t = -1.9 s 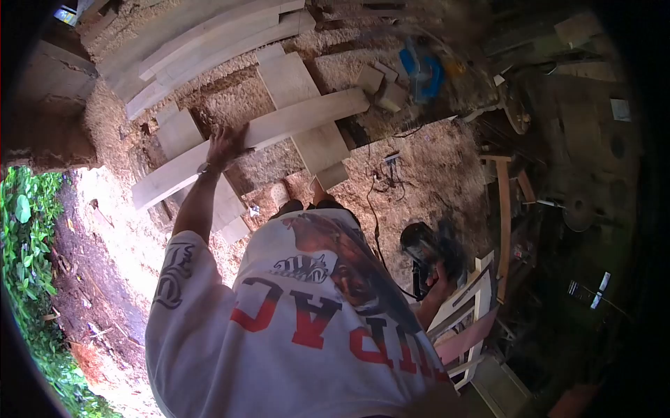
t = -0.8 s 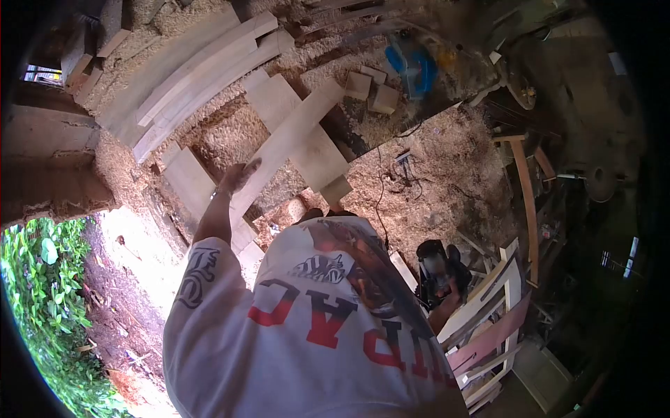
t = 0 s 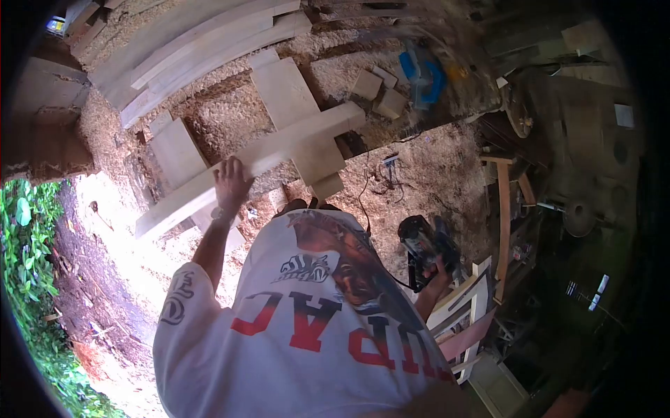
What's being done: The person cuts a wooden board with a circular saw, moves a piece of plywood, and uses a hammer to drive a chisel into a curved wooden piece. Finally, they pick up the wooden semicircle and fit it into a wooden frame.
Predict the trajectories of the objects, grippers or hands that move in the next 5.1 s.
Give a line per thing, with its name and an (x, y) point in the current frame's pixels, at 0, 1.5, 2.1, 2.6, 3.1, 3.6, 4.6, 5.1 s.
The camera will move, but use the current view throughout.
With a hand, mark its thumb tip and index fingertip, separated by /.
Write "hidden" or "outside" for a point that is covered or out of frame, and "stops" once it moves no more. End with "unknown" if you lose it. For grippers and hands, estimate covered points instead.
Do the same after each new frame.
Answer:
circular saw: (427, 249) (415, 248) (410, 238) (404, 232) (409, 252) (404, 262) (415, 260) (401, 288)
pale wooden plank: (253, 160) (220, 150) (241, 160) (236, 154) (227, 133) (222, 127) (202, 69) (445, 361)
left hand: (254, 180)/(238, 160) (171, 160)/(186, 157) (255, 167)/(235, 146) (248, 168)/(251, 132) (218, 111)/(216, 125) (219, 109)/(213, 124) (200, 77)/(199, 54) (250, 93)/(246, 80)
right hand: (440, 255)/(438, 259) (427, 255)/(420, 268) (424, 244)/(427, 243) (417, 239)/(423, 235) (422, 257)/(419, 260) (419, 267)/(415, 275) (428, 266)/(424, 270) (411, 298)/(409, 296)

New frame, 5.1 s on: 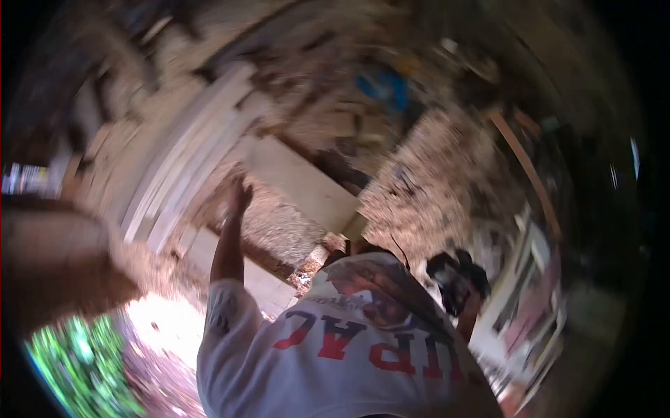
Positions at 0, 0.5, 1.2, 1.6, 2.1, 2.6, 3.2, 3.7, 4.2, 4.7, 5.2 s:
circular saw: (456, 279) (469, 323) (494, 375) (498, 355) (489, 337) (496, 340) stops
pale wooden plank with dark knots: hidden (544, 325) (544, 325) (544, 325) (544, 325) (544, 325) (544, 325) (544, 325) (544, 325) (548, 323) (550, 341)
left hand: (251, 183)/(242, 173) (267, 231)/(259, 232) (439, 260)/(434, 254) (415, 260)/(408, 256) (380, 295)/(376, 290) (390, 284)/(390, 281) (448, 331)/(445, 329) (451, 387)/(447, 385) (465, 377)/(463, 375) (452, 401)/(449, 399) (535, 361)/(530, 361)
right hand: (469, 283)/(467, 282) (468, 322)/(468, 319) (487, 370)/(489, 366) (487, 341)/(486, 342) (473, 334)/(473, 330) (469, 331)/(469, 329) (372, 397)/(371, 396) outside (468, 403)/(467, 403) (531, 341)/(538, 343) (544, 359)/(544, 353)

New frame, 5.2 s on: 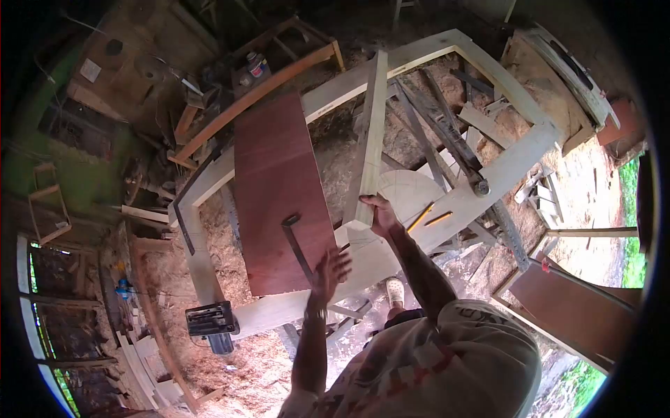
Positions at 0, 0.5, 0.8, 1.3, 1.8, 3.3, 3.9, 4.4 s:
pale wooden plank with dark knots: (370, 141) (372, 191) (370, 231) (277, 350) outside (148, 362) stops
left hand: (324, 252)/(341, 251) (362, 185)/(368, 184) (380, 263)/(378, 242) (246, 387)/(250, 370) outside (157, 385)/(162, 377) (156, 379)/(158, 376) (172, 377)/(174, 376)
right hand: (365, 198)/(357, 188) (410, 261)/(387, 259) (445, 311)/(434, 306) (428, 335)/(421, 329) (288, 398)/(294, 403) (196, 371)/(204, 371) (194, 325)/(195, 324) (196, 333)/(198, 325)

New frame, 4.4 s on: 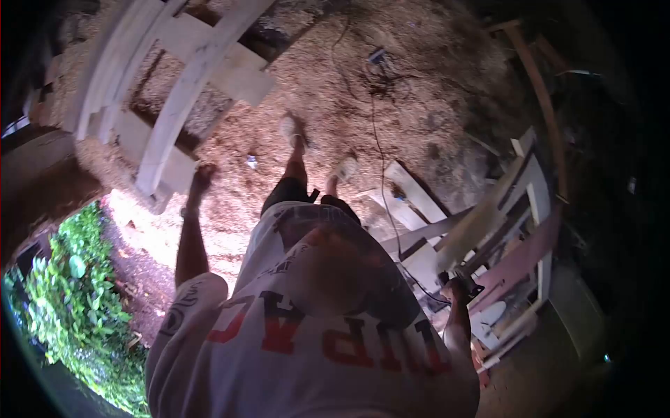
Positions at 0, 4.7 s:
circular saw: (457, 289) (231, 37)
pale wooden plank with dark knots: (192, 82) (184, 121)
left hand: (214, 168)/(218, 167) (187, 59)/(190, 67)
right hand: (449, 289)/(455, 283) (250, 41)/(249, 34)

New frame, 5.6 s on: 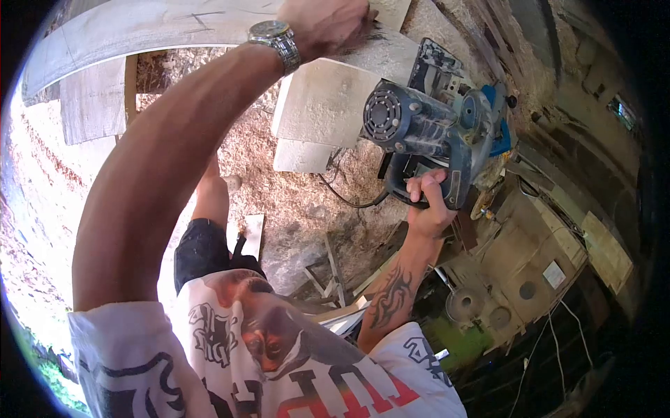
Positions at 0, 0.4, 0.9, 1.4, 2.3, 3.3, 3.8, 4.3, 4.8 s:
circular saw: (438, 120) (425, 142) (426, 134) (424, 138) (429, 120) (439, 107) (442, 98) (455, 87) (477, 99)
pale wooden plank with dark knots: (215, 21) (215, 27) (207, 32) (205, 35) (203, 30) (213, 21) (210, 19) (224, 11) outside
left hand: (375, 11)/(342, 18) (376, 11)/(343, 19) (371, 12)/(341, 20) (372, 12)/(344, 18) (365, 16)/(342, 20) (362, 19)/(343, 18) (361, 20)/(343, 19) (374, 17)/(350, 14) (398, 20)/(375, 23)
right hand: (430, 180)/(440, 178) (419, 202)/(430, 200) (423, 197)/(432, 194) (419, 199)/(429, 196) (425, 183)/(435, 182) (436, 170)/(447, 167) (443, 159)/(454, 155) (451, 143)/(461, 139) (454, 141)/(456, 146)

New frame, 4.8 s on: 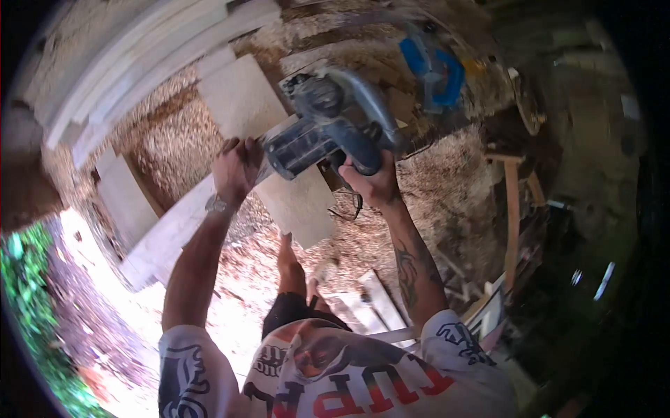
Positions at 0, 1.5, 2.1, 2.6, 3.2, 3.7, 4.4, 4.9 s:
circular saw: (330, 123) (344, 137) (434, 262) (490, 303) (481, 332) (465, 339) (451, 312) (399, 254)
pale wooden plank with dark knots: (204, 204) (223, 223) (239, 206) (71, 94) (254, 190) (242, 210) (242, 210) (252, 230)
small wooden offcut block: hidden hidden (375, 125) (375, 125) (375, 125) (368, 119) (374, 96) (374, 96)
left hand: (253, 142)/(251, 151) (265, 176)/(260, 167) (234, 185)/(216, 196) (63, 178)/(43, 129) (194, 204)/(212, 200) (364, 128)/(345, 103) (334, 157)/(331, 114) (280, 212)/(255, 182)
right hand: (344, 167)/(350, 167) (342, 182)/(345, 175) (421, 302)/(427, 290) (482, 328)/(474, 330) (483, 356)/(476, 352) (469, 366)/(459, 363) (453, 338)/(446, 338) (399, 299)/(401, 292)

